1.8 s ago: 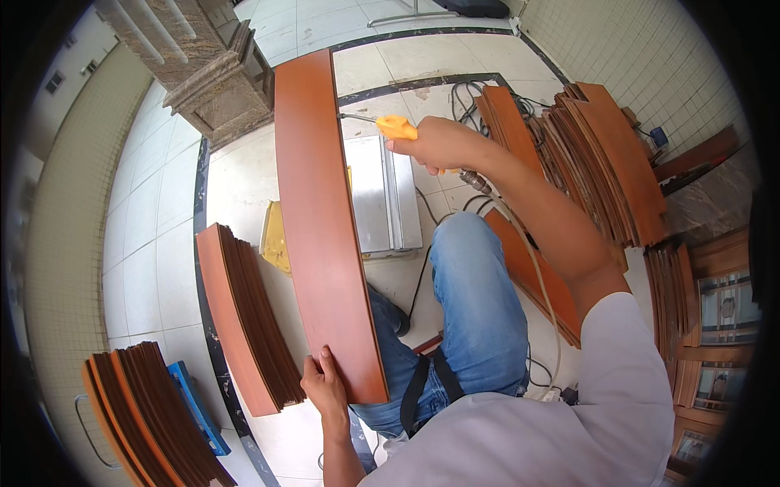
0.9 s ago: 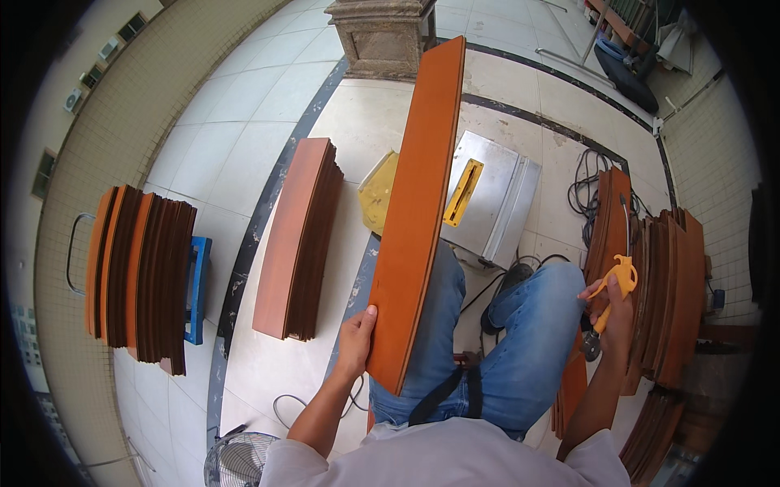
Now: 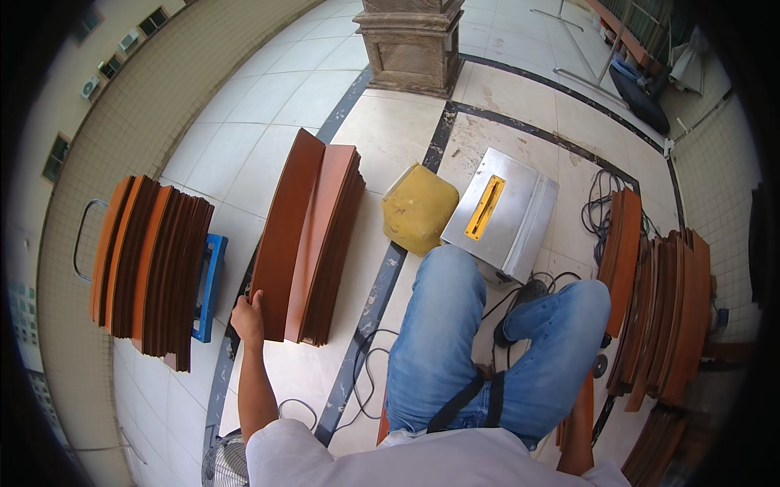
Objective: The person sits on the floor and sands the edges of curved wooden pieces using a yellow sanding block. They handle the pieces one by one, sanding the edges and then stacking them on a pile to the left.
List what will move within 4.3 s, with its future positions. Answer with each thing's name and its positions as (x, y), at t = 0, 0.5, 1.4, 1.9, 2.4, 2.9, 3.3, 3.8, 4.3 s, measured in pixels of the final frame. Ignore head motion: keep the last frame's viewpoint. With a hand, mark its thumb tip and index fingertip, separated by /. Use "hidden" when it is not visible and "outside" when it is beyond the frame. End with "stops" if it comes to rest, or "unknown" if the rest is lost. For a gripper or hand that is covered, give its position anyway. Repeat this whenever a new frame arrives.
reddish-brown wooden plank: (282, 231) (311, 234) (316, 204) stops
reddish-brown wooden plank: (585, 402) (585, 402) (585, 402) (585, 402) (655, 340) (662, 355) (659, 366) (624, 308) (563, 252)
left hand: (259, 291)/(249, 303) (305, 315)/(290, 304) (293, 316)/(267, 286) (347, 258)/(333, 251) (365, 251)/(342, 245) (372, 251)/(351, 247) (378, 267)/(353, 252) (490, 276)/(539, 250) (434, 307)/(434, 289)
right hand: (580, 365)/(574, 370) (572, 379)/(568, 383) (512, 386)/(517, 387) (503, 388)/(510, 386) (556, 387)/(585, 363) (608, 375)/(587, 375) (651, 364)/(620, 343) (641, 377)/(602, 350) (605, 187)/(601, 163)

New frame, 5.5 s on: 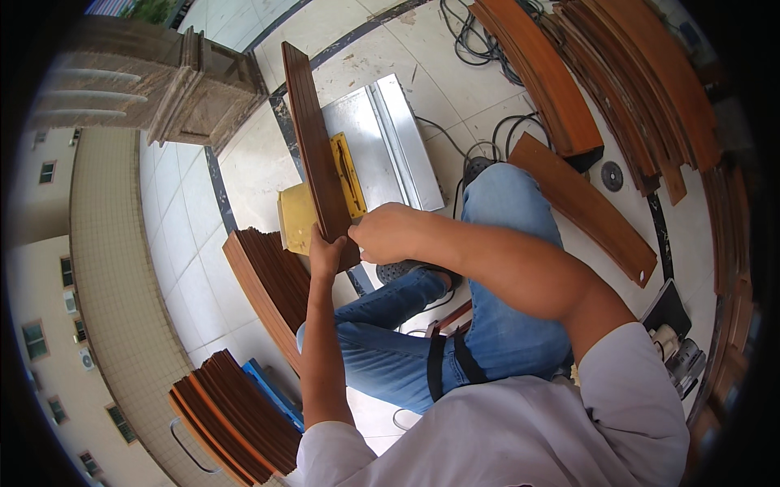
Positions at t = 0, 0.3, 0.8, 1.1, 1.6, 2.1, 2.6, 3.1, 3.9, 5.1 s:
reddish-brown wooden plank: (317, 152) (312, 142) (316, 120) (316, 121) (317, 122) (317, 126) (311, 123) (307, 94) (308, 98) (319, 146)
left hand: (341, 233)/(328, 220) (332, 221)/(326, 206) (334, 202)/(330, 190) (335, 205)/(330, 195) (340, 205)/(332, 196) (342, 216)/(334, 203) (323, 195)/(319, 182) (319, 152)/(315, 139) (316, 153)/(313, 141) (331, 251)/(324, 233)
right hand: (369, 255)/(367, 238) (360, 255)/(359, 242) (359, 231)/(358, 223) (356, 231)/(355, 224) (356, 232)/(357, 225) (355, 226)/(358, 216) (390, 66)/(386, 76) (382, 66)/(382, 82) (372, 74)/(377, 94) (390, 65)/(391, 83)

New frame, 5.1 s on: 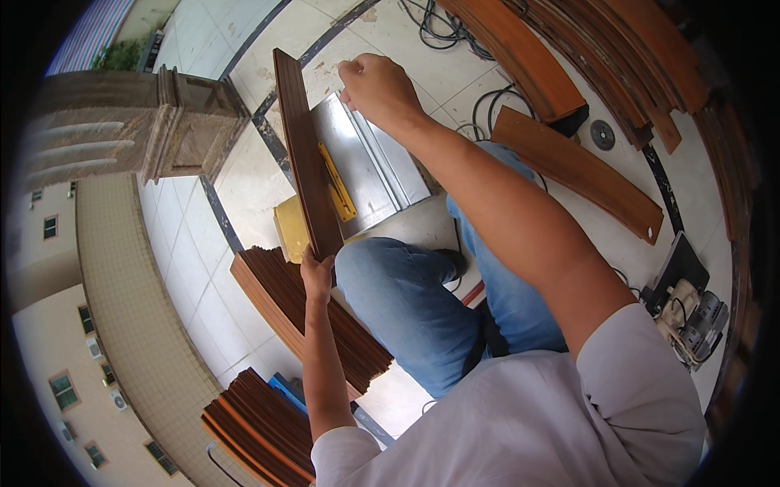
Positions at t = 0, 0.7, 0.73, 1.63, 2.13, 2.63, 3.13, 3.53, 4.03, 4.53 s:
reddish-brown wooden plank: (305, 156) (309, 173) (309, 173) (328, 224) (335, 246) (338, 259) (339, 260) (339, 283) (283, 258) (282, 232)
left hand: (331, 256)/(322, 239) (346, 277)/(337, 260) (347, 278)/(337, 260) (380, 342)/(367, 327) (387, 363)/(373, 347) (393, 373)/(378, 358) (393, 374)/(379, 358) (384, 388)/(373, 371) (380, 403)/(354, 384) (382, 361)/(350, 353)
right hand: (346, 66)/(352, 83) (360, 63)/(363, 86) (361, 63)/(363, 86) (356, 72)/(364, 88) (359, 77)/(367, 91) (361, 79)/(368, 101) (362, 82)/(369, 105) (351, 94)/(360, 113) (294, 295)/(305, 280) (331, 286)/(301, 270)

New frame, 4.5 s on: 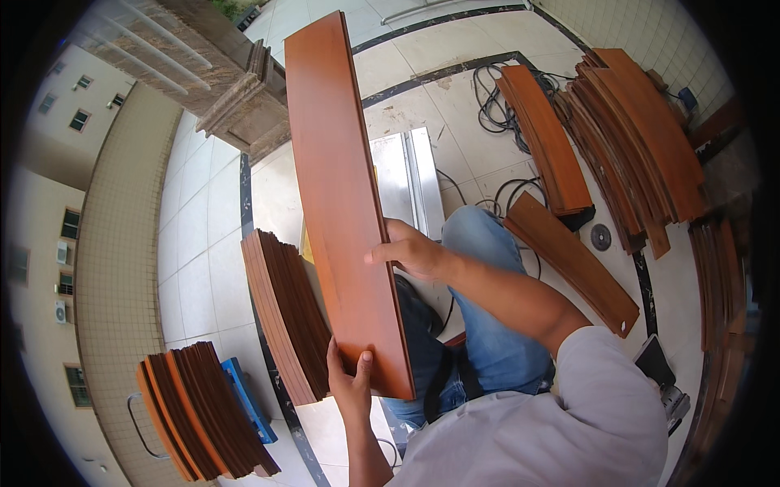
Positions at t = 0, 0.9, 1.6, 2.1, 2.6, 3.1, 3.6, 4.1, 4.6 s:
reddish-brown wooden plank: (341, 207) (343, 226) (329, 258) (330, 269) (319, 221) (305, 231) (312, 245) (262, 333) (262, 331)
yellow air blow gun: hidden (512, 315) (538, 330) (478, 361) (383, 166) (328, 71) (470, 330) (570, 237) hidden
left hand: (371, 350)/(342, 339) (337, 316)/(347, 319) (336, 317)/(346, 321) (341, 313)/(352, 319) (352, 312)/(351, 338) (349, 318)/(350, 339) (337, 317)/(354, 321) (287, 372)/(300, 385) (284, 371)/(291, 383)
right hand: (370, 255)/(347, 238) (517, 328)/(522, 310) (530, 343)/(539, 346) (477, 373)/(501, 370) (383, 189)/(413, 195) (324, 100)/(351, 109) (471, 329)/(494, 317) (563, 242)/(576, 249) (571, 292)/(574, 291)

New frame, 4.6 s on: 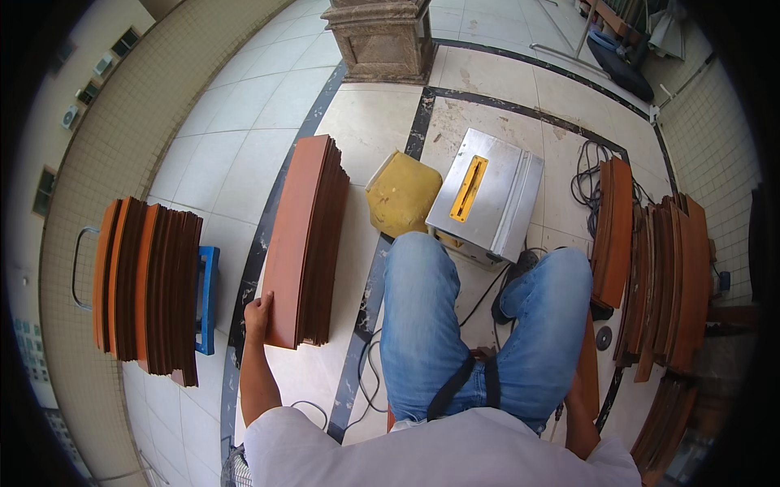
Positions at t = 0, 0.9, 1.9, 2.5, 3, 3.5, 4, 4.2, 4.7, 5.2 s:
reddish-brown wooden plank: (290, 240) (329, 192) stops
brown wooden plank with white spot: (589, 371) (589, 371) (595, 330) (626, 305) (659, 278) (603, 193) (522, 164) (516, 152) (515, 122) (521, 121)
left hand: (272, 291)/(270, 306) (291, 311)/(262, 280) (379, 260)/(350, 235) (435, 247)/(425, 218) (514, 245)/(552, 184) (446, 262)/(446, 223) (428, 213)/(431, 196) (432, 198)/(436, 183) (454, 157)/(457, 146) (462, 155)/(463, 143)
right hand: (565, 367)/(565, 368) (528, 363)/(532, 362) (563, 359)/(590, 332) (583, 360)/(609, 317) (616, 293)/(623, 248) (552, 162)/(564, 133) (571, 163)/(573, 156) stops

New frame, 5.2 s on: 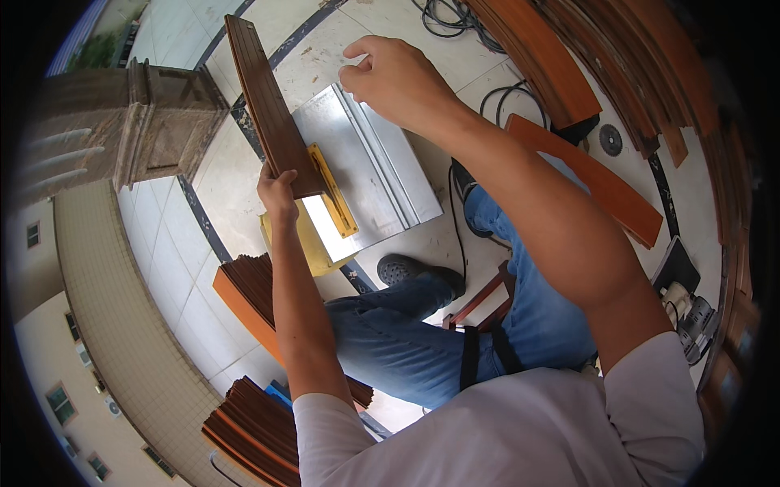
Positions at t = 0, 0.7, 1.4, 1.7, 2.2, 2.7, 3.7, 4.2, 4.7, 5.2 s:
brown wooden plank with white spot: (268, 107) (271, 111) (275, 115) (276, 122) (291, 156) (295, 161) (303, 195) (319, 228) (320, 230) (334, 261)
right hand: (351, 77)/(355, 60) (341, 78)/(349, 62) (350, 67)/(356, 48) (343, 70)/(352, 52) (332, 83)/(340, 61) (327, 84)/(337, 63) (333, 80)/(341, 56) (334, 89)/(341, 63) stops

